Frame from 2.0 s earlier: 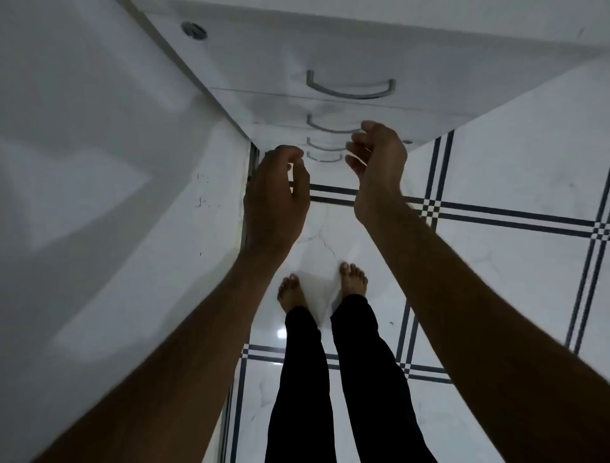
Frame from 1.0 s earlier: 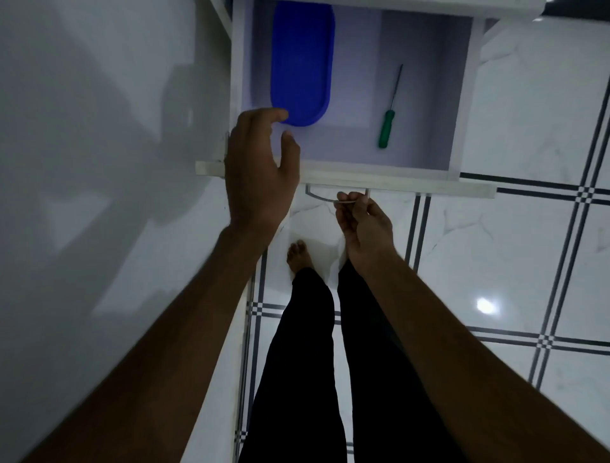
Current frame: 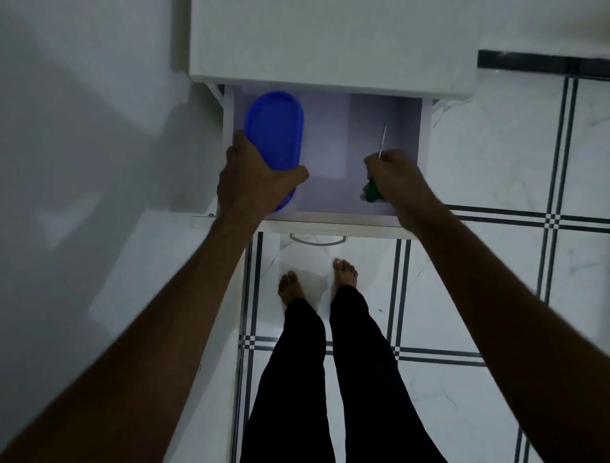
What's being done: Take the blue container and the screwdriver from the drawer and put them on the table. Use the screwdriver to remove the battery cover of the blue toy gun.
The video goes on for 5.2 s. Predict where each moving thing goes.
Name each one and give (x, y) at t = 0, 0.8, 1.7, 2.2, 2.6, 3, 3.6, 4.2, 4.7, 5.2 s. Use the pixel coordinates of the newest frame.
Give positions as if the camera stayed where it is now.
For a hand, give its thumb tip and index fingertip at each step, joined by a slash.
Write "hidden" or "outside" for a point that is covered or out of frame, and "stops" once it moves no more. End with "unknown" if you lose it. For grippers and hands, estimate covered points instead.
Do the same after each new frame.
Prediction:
white drawer with metal handle: (324, 191) (328, 153) (339, 105) (339, 105) hidden hidden hidden hidden hidden hidden
oval container with blue lid: (274, 145) (238, 181) (271, 138) outside hidden outside outside outside outside outside
green-handled screwdriver: (376, 172) (362, 193) (416, 164) outside outside outside outside outside outside outside
left hand: (307, 171)/(248, 131) (283, 218)/(203, 170) (311, 195)/(230, 119) outside unknown
right hand: (367, 164)/(364, 170) (357, 182)/(360, 176) (407, 151)/(403, 147) outside outside outside outside outside outside outside

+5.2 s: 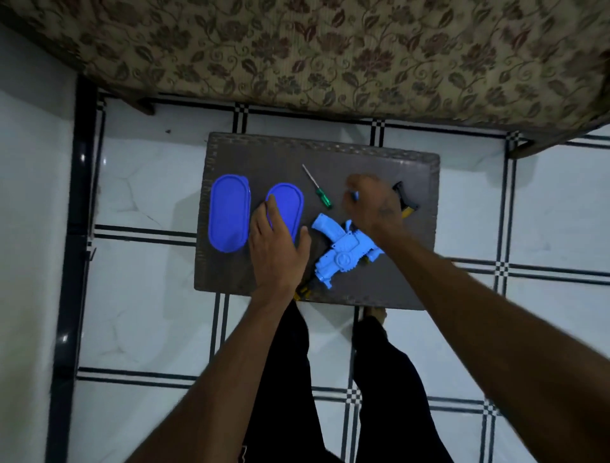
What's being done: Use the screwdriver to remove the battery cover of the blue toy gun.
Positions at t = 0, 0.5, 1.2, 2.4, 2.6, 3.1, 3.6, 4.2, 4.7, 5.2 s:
oval container with blue lid: (229, 213) (229, 213) (229, 213) (229, 213) (229, 213) (229, 213) (229, 213) (229, 213) (233, 215) (230, 253)
left hand: (302, 229)/(268, 200) (458, 212)/(393, 181) (411, 209)/(348, 211) (421, 256)/(406, 281) (396, 251)/(393, 281) (392, 225)/(396, 247) (354, 243)/(355, 260) (349, 220)/(352, 240) (344, 209)/(348, 231) (335, 236)/(337, 258)
right hand: (350, 197)/(354, 199) (561, 145)/(561, 101) (509, 89)/(465, 59) (334, 190)/(297, 193) (304, 212)/(278, 225) (314, 217)/(293, 236) (308, 237)/(293, 259) (311, 227)/(295, 252) (252, 194)/(227, 212) (248, 233)/(222, 254)

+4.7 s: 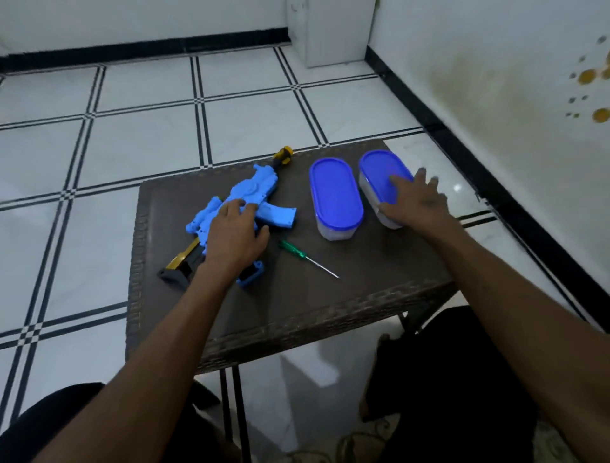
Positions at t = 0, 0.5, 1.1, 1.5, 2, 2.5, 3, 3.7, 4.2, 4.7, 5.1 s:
oval container with blue lid: (335, 198) (335, 198) (341, 201) (392, 233) (404, 222) stops
oval container with blue lid: (385, 184) (367, 153) (373, 159) stops
green-handled screwdriver: (307, 258) (307, 258) (307, 258) (307, 258) (307, 258) (290, 244) (289, 214) (278, 229) (266, 235) stops
blue toy gun: (240, 208) (240, 208) (243, 205) (233, 219) (235, 220) (233, 212) (239, 209) stops
left hand: (264, 227)/(251, 206) (266, 197)/(256, 178) (236, 228)/(222, 202) (234, 256)/(216, 231) (234, 254)/(215, 230) (227, 241)/(207, 213) (262, 247)/(227, 212) (268, 251)/(228, 212) stops
right hand: (379, 203)/(393, 174) (361, 170)/(374, 145) (320, 215)/(343, 191) (366, 242)/(400, 232) (373, 233)/(417, 215) (281, 249)/(287, 228) (280, 219)/(284, 213) (271, 222)/(268, 211) (259, 231)/(247, 215) (265, 227)/(249, 220) (260, 230)/(246, 214)

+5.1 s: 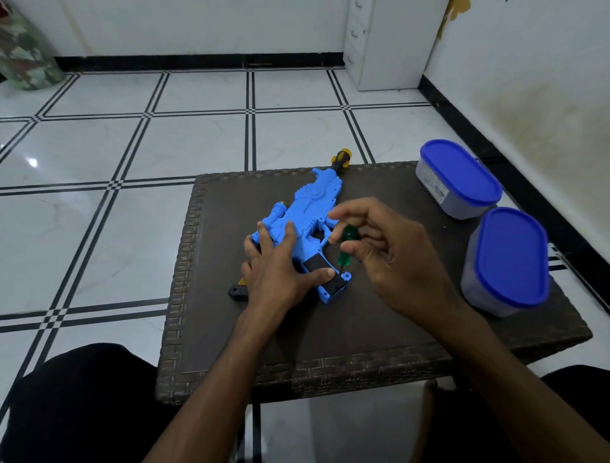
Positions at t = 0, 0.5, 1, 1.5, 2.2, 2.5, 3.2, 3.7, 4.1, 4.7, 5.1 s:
right hand: (345, 242)/(331, 219) (345, 241)/(330, 210) (350, 240)/(336, 215) (350, 242)/(338, 223) (352, 244)/(331, 228) (347, 241)/(336, 215) (330, 248)/(324, 226) (336, 241)/(326, 220) (336, 240)/(327, 216) (344, 239)/(336, 214) (342, 240)/(333, 211)

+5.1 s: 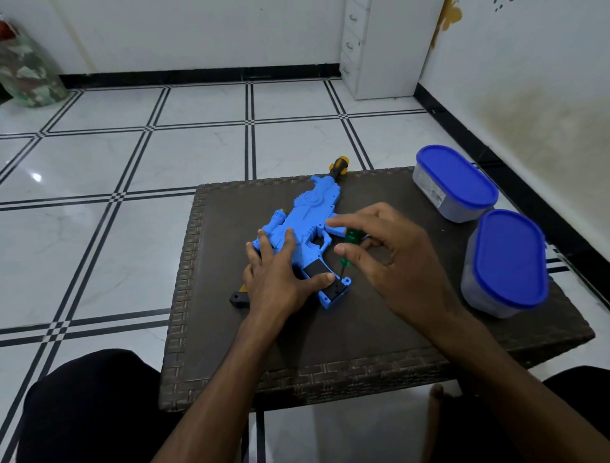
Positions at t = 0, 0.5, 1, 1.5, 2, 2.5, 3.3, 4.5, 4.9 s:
right hand: (341, 245)/(330, 217) (349, 246)/(332, 217) (353, 246)/(335, 221) (354, 249)/(332, 229) (350, 250)/(331, 228) (338, 254)/(323, 226) (345, 249)/(333, 220) (332, 255)/(319, 229) (337, 255)/(320, 232)

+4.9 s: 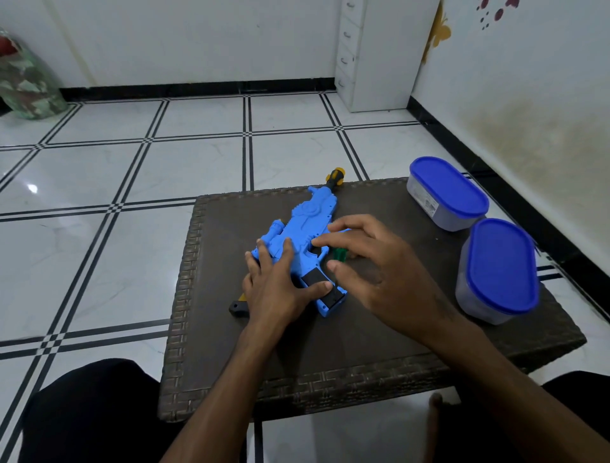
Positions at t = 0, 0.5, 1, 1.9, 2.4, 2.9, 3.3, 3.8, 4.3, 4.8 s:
green-handled screwdriver: (339, 260) (342, 262) (347, 259) (341, 267) (343, 262) (398, 245) (408, 261) (406, 261) stops
blue toy gun: (303, 228) (303, 228) (304, 228) (304, 228) (304, 228) (304, 232) (301, 239) (307, 241) (309, 207) (328, 194)
left hand: (328, 280)/(287, 234) (329, 280)/(287, 234) (330, 280)/(287, 234) (329, 280)/(287, 234) (330, 280)/(287, 235) (329, 281)/(287, 235) (288, 287)/(255, 266) (285, 289)/(271, 284) (274, 261)/(267, 239) (281, 252)/(281, 215)
right hand: (335, 263)/(319, 241) (329, 263)/(317, 237) (345, 255)/(336, 215) (331, 259)/(322, 242) (343, 257)/(324, 237) (397, 243)/(393, 231) (409, 273)/(401, 272) (373, 241)/(378, 227) (323, 168)/(329, 186) (341, 148)/(342, 164)

